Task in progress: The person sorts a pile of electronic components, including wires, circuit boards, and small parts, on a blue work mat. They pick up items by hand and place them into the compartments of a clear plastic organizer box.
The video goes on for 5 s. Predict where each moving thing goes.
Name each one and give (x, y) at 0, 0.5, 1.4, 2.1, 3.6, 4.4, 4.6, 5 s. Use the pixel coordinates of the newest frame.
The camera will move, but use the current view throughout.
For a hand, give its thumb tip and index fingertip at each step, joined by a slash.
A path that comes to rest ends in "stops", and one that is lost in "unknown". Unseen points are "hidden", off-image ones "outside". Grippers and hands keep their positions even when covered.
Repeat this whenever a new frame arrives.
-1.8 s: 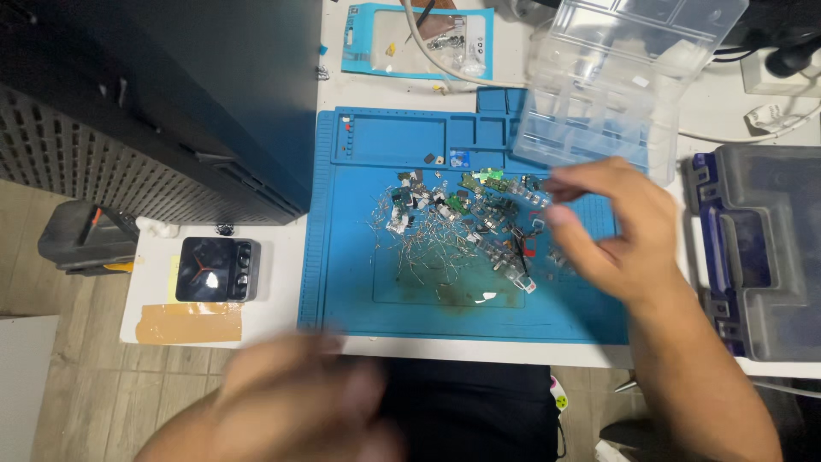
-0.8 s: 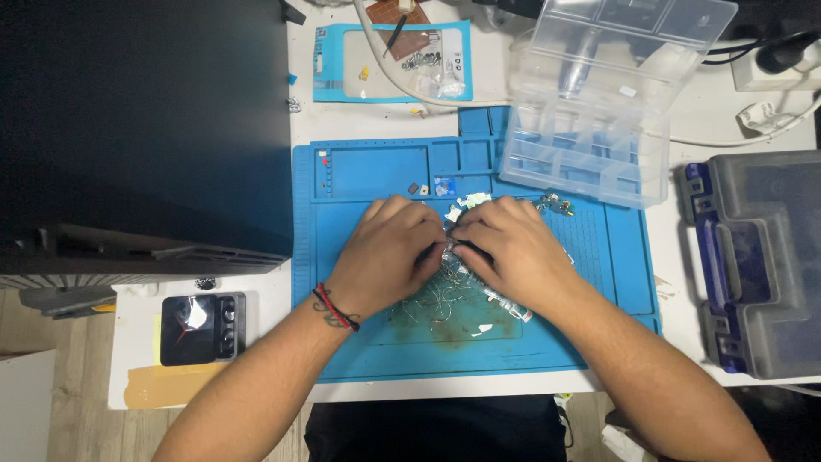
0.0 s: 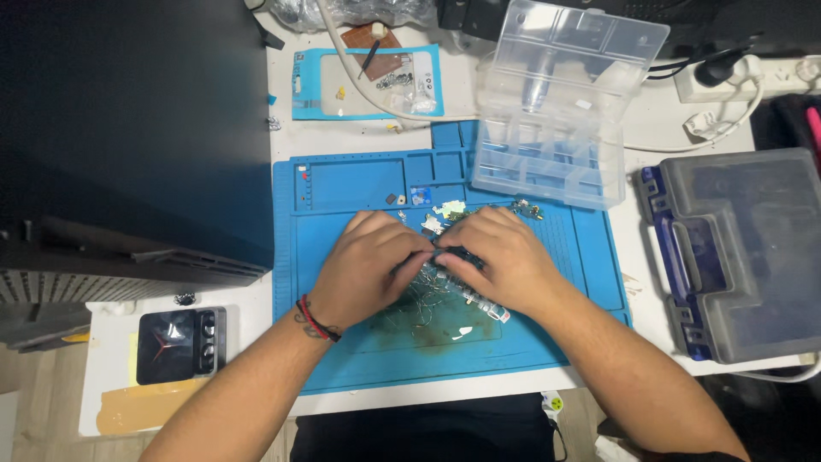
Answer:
clear plastic organizer box: (561, 113) (560, 113) (536, 128) stops
pile of electronic components and wires: (434, 269) (460, 265) (460, 265) (460, 265) (443, 278) (445, 281) (450, 285) (448, 292)
left hand: (428, 257)/(429, 252) (413, 251)/(414, 254) (415, 253)/(415, 256) (407, 240)/(416, 238) (476, 206)/(463, 205) (432, 228)/(429, 223) (445, 233)/(441, 216) (450, 264)/(430, 250)
right hand: (437, 257)/(439, 245) (539, 196)/(554, 144) (529, 215)/(542, 152) (513, 299)/(536, 232) (449, 317)/(449, 233) (512, 335)/(515, 258) (512, 345)/(553, 266) (450, 338)/(485, 258)

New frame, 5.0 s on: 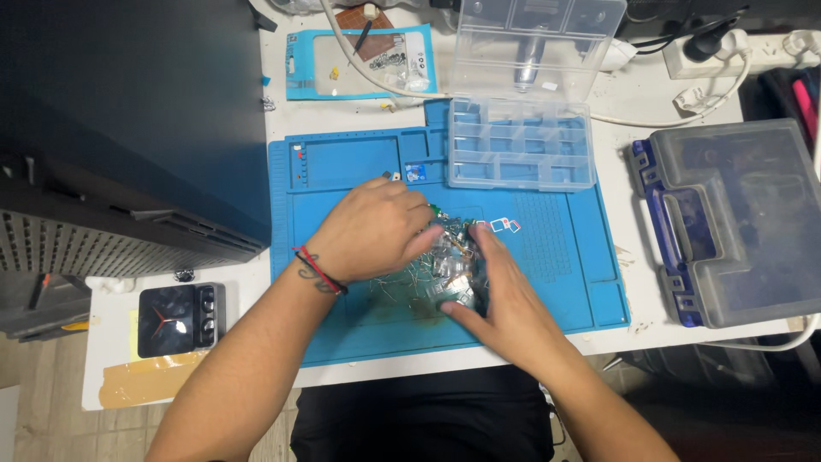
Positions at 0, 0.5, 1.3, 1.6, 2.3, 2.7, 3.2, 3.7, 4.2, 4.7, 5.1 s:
small green circuit board: hidden hidden hidden hidden (459, 211) (492, 171) (477, 182) stops
clear plastic component strip: (446, 243) (446, 243) (446, 243) (446, 243) (446, 243) (446, 243) (446, 243) (446, 243) (446, 243) (443, 236) (486, 200)
pile of electronic components and wires: (441, 257) (440, 249) (431, 242) stops
left hand: (443, 234)/(424, 223) (445, 247)/(426, 234) (407, 167)/(416, 158) (412, 171)/(413, 159) (447, 213)/(454, 211) (419, 186)/(419, 151) (401, 172)/(402, 147) (401, 204)/(378, 199) (413, 225)/(413, 213) (422, 260)/(419, 236) (415, 244)/(408, 231)
right hand: (445, 308)/(478, 229) (456, 260)/(453, 212) (509, 196)/(510, 158) (516, 202)/(519, 158) (464, 207)/(460, 200) (503, 172)/(503, 169) (499, 174)/(498, 157) (511, 176)/(511, 153) (447, 247)/(438, 221) (457, 239)/(466, 226) (481, 205)/(489, 194)

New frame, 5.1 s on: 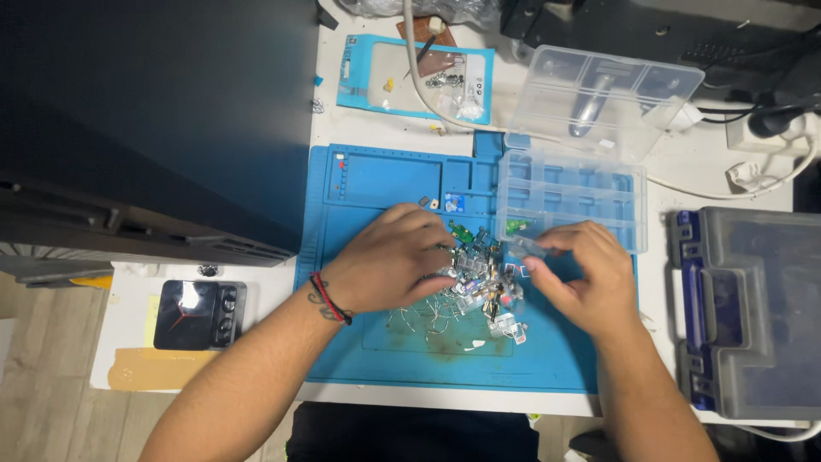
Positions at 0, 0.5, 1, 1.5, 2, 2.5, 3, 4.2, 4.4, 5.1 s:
clear plastic component strip: (526, 246) (483, 270) (486, 263) (492, 253) (485, 259) (490, 259) (483, 246) stops
left hand: (449, 283)/(444, 267) (477, 291)/(493, 256) (472, 274)/(486, 258) (476, 288)/(497, 254) (474, 284)/(501, 250) (476, 284)/(501, 258) (466, 271)/(474, 244) (460, 282)/(483, 244) (455, 281)/(482, 244) (450, 279)/(482, 248)
right hand: (524, 256)/(534, 246) (483, 287)/(490, 269) (500, 275)/(509, 249) (501, 271)/(504, 284) (492, 281)/(496, 282) (495, 272)/(507, 275) (505, 266)/(512, 239) (521, 242)/(526, 232) (523, 242)/(535, 221) (522, 245)/(531, 215)

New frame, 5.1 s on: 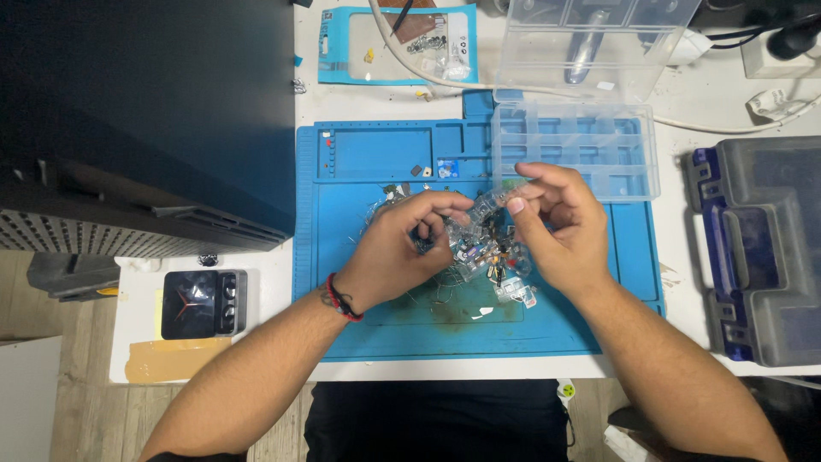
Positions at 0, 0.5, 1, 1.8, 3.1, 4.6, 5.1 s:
clear plastic component strip: (482, 207) (481, 207) (478, 208) (473, 228) (468, 242) (478, 230) (467, 238)
left hand: (443, 243)/(471, 205) (439, 237)/(468, 206) (441, 235)/(465, 204) (449, 232)/(462, 215) (459, 237)/(478, 213) (467, 248)/(482, 209) (458, 241)/(473, 210)
right hand: (517, 201)/(522, 168) (516, 204)/(511, 178) (511, 209)/(505, 190) (500, 219)/(483, 197) (483, 248)/(491, 224) (494, 227)/(489, 189) (488, 231)/(482, 198)

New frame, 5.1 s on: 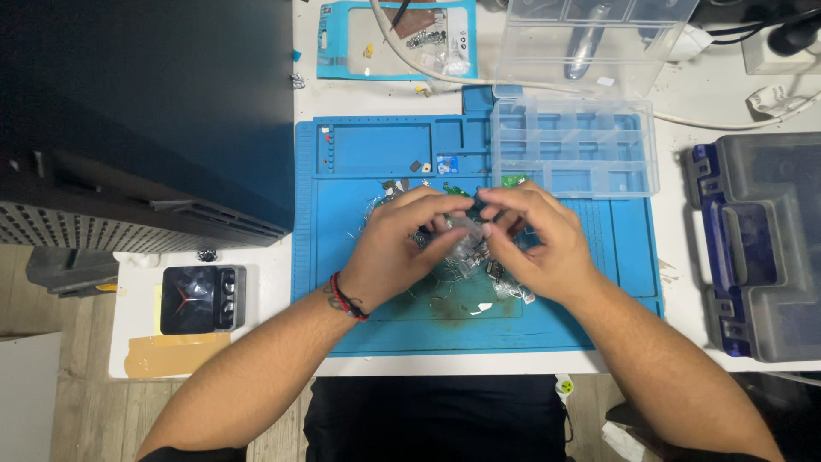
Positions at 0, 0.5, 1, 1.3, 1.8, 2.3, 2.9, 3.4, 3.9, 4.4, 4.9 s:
clear plastic component strip: (467, 232) (467, 240) (479, 230) (481, 227) (467, 241) (474, 230) (472, 241) (493, 222) (487, 223) (475, 234) (487, 222)
left hand: (458, 235)/(473, 204) (463, 231)/(466, 224) (466, 236)/(473, 229) (466, 239)/(476, 228) (458, 226)/(471, 213) (460, 236)/(482, 204) (464, 229)/(463, 228) (470, 247)/(491, 229) (470, 249)/(467, 222) (476, 247)/(477, 217) (469, 242)/(486, 205)
right hand: (488, 226)/(482, 192) (472, 243)/(476, 221) (491, 220)/(488, 226) (491, 222)/(489, 230) (468, 251)/(473, 215) (475, 236)/(479, 202) (459, 261)/(473, 218) (504, 216)/(498, 194) (502, 216)/(506, 184) (484, 230)/(486, 188) (498, 215)/(494, 195)

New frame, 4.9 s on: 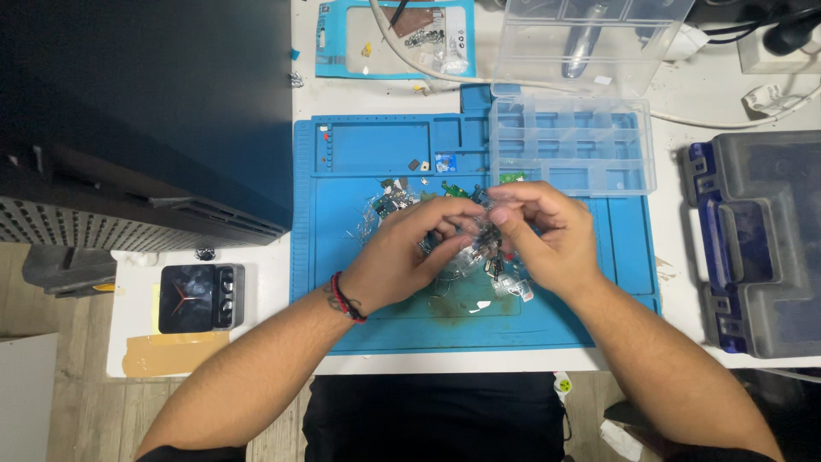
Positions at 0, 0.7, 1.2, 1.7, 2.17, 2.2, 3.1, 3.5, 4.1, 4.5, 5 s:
clear plastic component strip: (485, 219) (468, 228) (469, 229) (474, 227) (470, 233) (467, 233) (475, 232) (476, 231) (472, 234) (473, 222) (479, 229)
left hand: (467, 239)/(484, 203) (453, 216)/(461, 204) (444, 223)/(469, 204) (467, 239)/(473, 210) (464, 236)/(468, 217) (465, 236)/(468, 218) (466, 235)/(477, 221) (465, 231)/(474, 223) (466, 236)/(471, 233) (457, 226)/(467, 223) (459, 235)/(471, 233)
right hand: (495, 212)/(492, 193) (462, 253)/(473, 205) (475, 229)/(479, 211) (483, 217)/(486, 210) (467, 261)/(476, 215) (464, 268)/(476, 216) (475, 233)/(479, 220) (472, 229)/(470, 216) (479, 227)/(477, 227) (474, 220)/(466, 203) (479, 220)/(478, 225)

